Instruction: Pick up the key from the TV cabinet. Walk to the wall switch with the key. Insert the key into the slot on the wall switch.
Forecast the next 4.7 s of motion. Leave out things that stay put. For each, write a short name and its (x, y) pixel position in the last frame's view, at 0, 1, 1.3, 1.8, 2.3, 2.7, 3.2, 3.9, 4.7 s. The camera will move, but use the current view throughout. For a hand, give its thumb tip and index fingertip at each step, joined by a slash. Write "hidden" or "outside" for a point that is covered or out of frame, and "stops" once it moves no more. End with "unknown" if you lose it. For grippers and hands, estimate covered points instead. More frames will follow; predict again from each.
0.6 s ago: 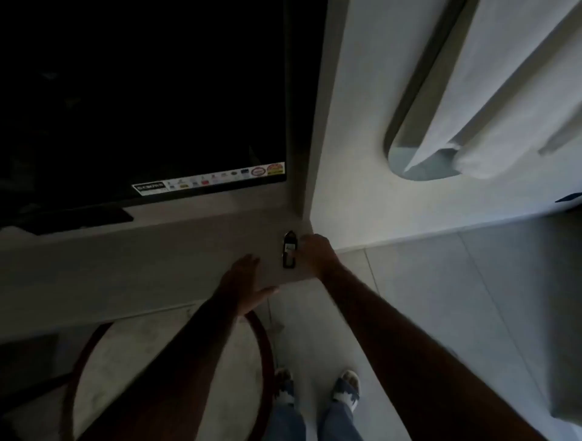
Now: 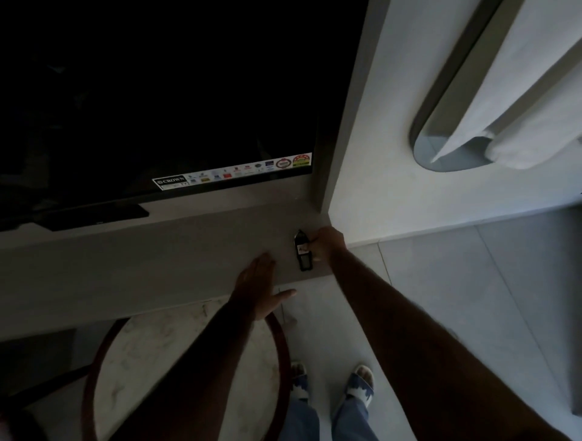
key with black fob: (303, 250) outside outside hidden hidden hidden hidden hidden hidden
left hand: (299, 290)/(272, 257) (532, 236)/(491, 168) outside unknown
right hand: (305, 246)/(310, 243) outside outside unknown

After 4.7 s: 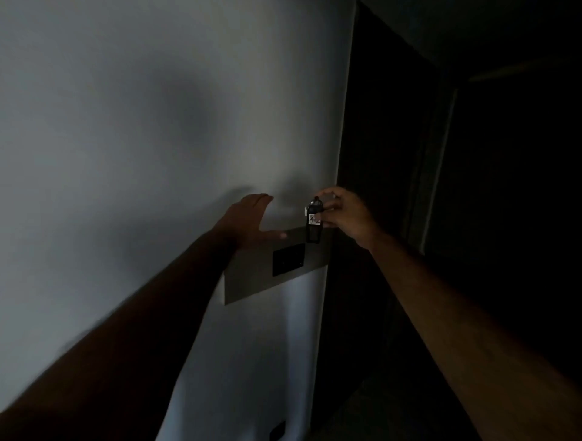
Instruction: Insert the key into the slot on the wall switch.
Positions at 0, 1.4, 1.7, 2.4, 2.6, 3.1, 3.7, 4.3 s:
key with black fob: (314, 219) (309, 209) (305, 214) (308, 224) (308, 230) (301, 237) (297, 244) (297, 246)
left hand: (285, 235)/(269, 196) (298, 214)/(278, 189) (292, 214)/(272, 188) (303, 215)/(278, 190) (300, 215)/(278, 189) (294, 218)/(274, 192) stops
right hand: (318, 220)/(317, 199) (311, 209)/(309, 198) (305, 214)/(303, 202) (309, 224)/(305, 214) (309, 230)/(306, 220) (302, 238)/(299, 229) (299, 245)/(295, 235) (299, 245)/(293, 235)

